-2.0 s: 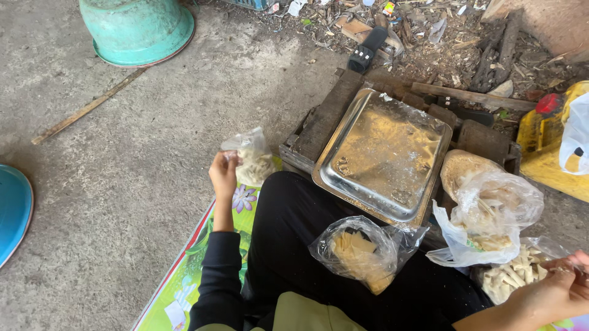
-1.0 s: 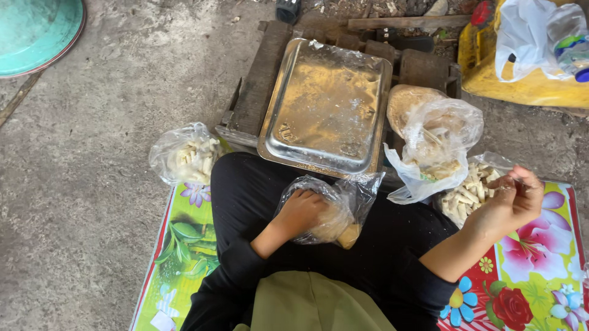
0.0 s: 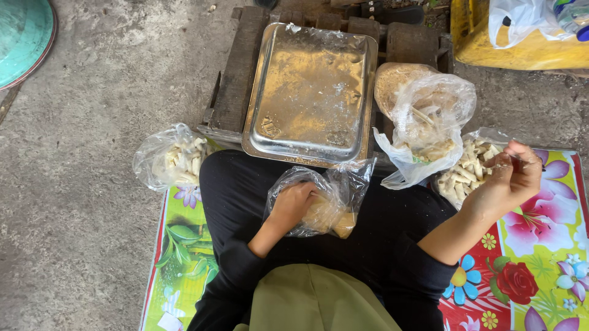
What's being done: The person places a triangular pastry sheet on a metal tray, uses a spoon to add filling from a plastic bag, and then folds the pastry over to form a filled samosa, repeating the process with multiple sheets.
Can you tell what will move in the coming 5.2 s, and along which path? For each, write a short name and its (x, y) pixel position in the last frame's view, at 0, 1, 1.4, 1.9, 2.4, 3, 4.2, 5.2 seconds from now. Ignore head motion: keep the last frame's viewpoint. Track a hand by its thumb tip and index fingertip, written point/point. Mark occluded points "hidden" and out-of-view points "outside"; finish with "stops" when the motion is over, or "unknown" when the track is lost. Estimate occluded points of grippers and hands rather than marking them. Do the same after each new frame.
triangular pastry sheet: hidden (307, 103) (303, 99) (311, 34) (325, 58) (324, 43) (323, 48) (332, 45)
triangular pastry sheet: hidden hidden hidden (277, 74) (286, 79) (282, 70) (291, 83) (291, 89)
triangular pastry sheet: hidden (289, 82) (282, 70) stops
left hand: (317, 197)/(314, 192) (284, 91)/(280, 79) (287, 89)/(284, 87) (285, 85)/(281, 72) (293, 96)/(285, 80) (300, 91)/(299, 83) (298, 99)/(291, 83) (315, 57)/(316, 54)
right hand: (502, 157)/(512, 147) (459, 130)/(458, 120) (304, 128)/(306, 118) (333, 38)/(331, 38) (341, 70)/(342, 56) (331, 60)/(328, 54) (339, 44)/(339, 45) (365, 62)/(366, 60)

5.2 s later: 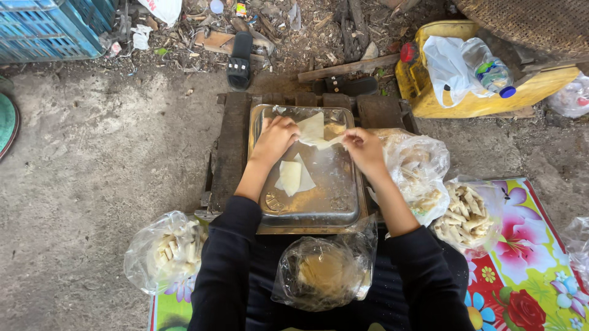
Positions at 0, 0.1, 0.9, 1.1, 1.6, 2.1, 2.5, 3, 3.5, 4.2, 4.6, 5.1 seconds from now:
triangular pastry sheet: (329, 142) (334, 144) (313, 152) stops
triangular pastry sheet: (290, 176) (290, 176) (290, 176) (290, 176) (291, 183) (273, 197) (290, 198) (292, 191) (314, 157) (313, 172) stops
triangular pastry sheet: hidden hidden hidden hidden hidden hidden hidden hidden (274, 184) (277, 184) (307, 192) (311, 179)
left hand: (297, 138)/(296, 136) (298, 136)/(296, 134) (301, 162)/(302, 160) (300, 159)/(300, 160) (288, 175)/(283, 169) (272, 193)/(267, 187) (290, 201)/(286, 193) (285, 193)/(287, 189) (265, 183)/(267, 180) (270, 185)/(264, 166) (304, 198)/(304, 193) (288, 191)/(284, 187)
right hand: (343, 139)/(342, 137) (346, 134)/(343, 133) (332, 162)/(327, 156) (336, 166)/(330, 158) (338, 173)/(329, 163) (279, 213)/(285, 196) (293, 196)/(289, 192) (299, 190)/(300, 189) (320, 153)/(320, 148) (331, 183)/(326, 176) (310, 200)/(309, 188) (319, 176)/(311, 174)

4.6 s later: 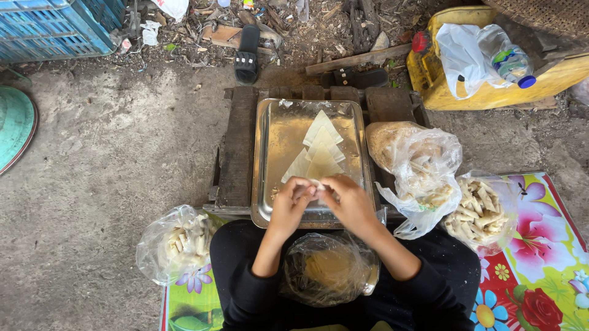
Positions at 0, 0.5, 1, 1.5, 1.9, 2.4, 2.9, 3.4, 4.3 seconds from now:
triangular pastry sheet: (316, 184) (320, 171) (324, 175) (323, 178) stops
triangular pastry sheet: (297, 168) (305, 168) (291, 177) (286, 172) (286, 172) (286, 172) (291, 177) (315, 196) (322, 190)
left hand: (313, 190)/(313, 186) (297, 183)/(294, 179) (289, 187)/(284, 175) (314, 187)/(315, 182) (313, 191)/(313, 190) (307, 194)/(305, 179) (290, 190)/(288, 188) (311, 192)/(308, 177) (312, 196)/(315, 189)
right hand: (318, 192)/(318, 180) (328, 169)/(320, 166) (335, 188)/(330, 183) (337, 188)/(331, 181) (341, 195)/(338, 188) (351, 199)/(341, 188) (358, 210)/(351, 200) (316, 220)/(329, 192) (340, 201)/(333, 193)

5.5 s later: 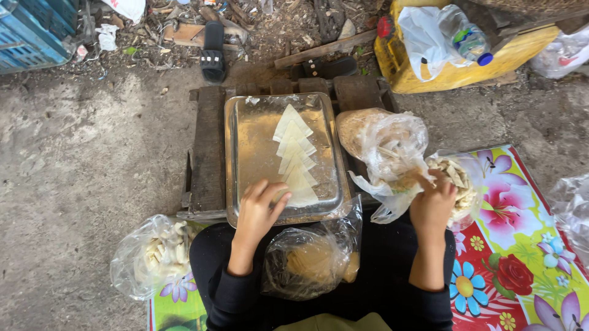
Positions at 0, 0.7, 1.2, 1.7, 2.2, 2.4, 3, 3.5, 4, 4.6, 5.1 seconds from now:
left hand: (289, 196)/(284, 189) (278, 188)/(279, 179) (278, 190)/(278, 179) (291, 196)/(290, 191) (290, 190)/(281, 177) (289, 190)/(282, 176) (287, 190)/(282, 177) (288, 187)/(282, 175) (290, 165)/(278, 147) (285, 163)/(279, 150) (283, 164)/(277, 150)
right hand: (426, 195)/(414, 175) (402, 208)/(391, 195) (405, 208)/(395, 191) (350, 203)/(331, 194) (316, 184)/(296, 175) (314, 172)/(298, 154) (329, 172)/(291, 169) (325, 149)/(286, 153) (322, 141)/(286, 145) (315, 135)/(282, 120) (317, 114)/(287, 100)

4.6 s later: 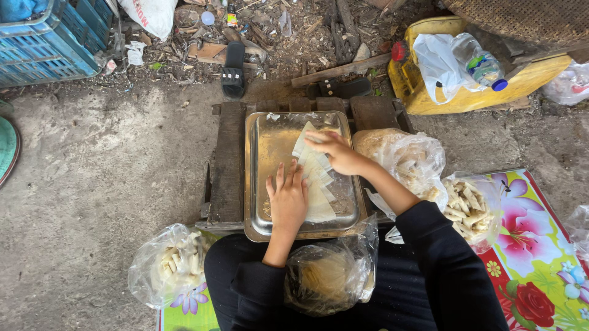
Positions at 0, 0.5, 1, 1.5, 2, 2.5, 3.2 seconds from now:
right hand: (334, 154)/(302, 139) (337, 134)/(309, 119) (328, 121)/(306, 114) (426, 215)/(415, 201) (429, 229)/(423, 210) (431, 229)/(429, 211) (330, 156)/(321, 146)

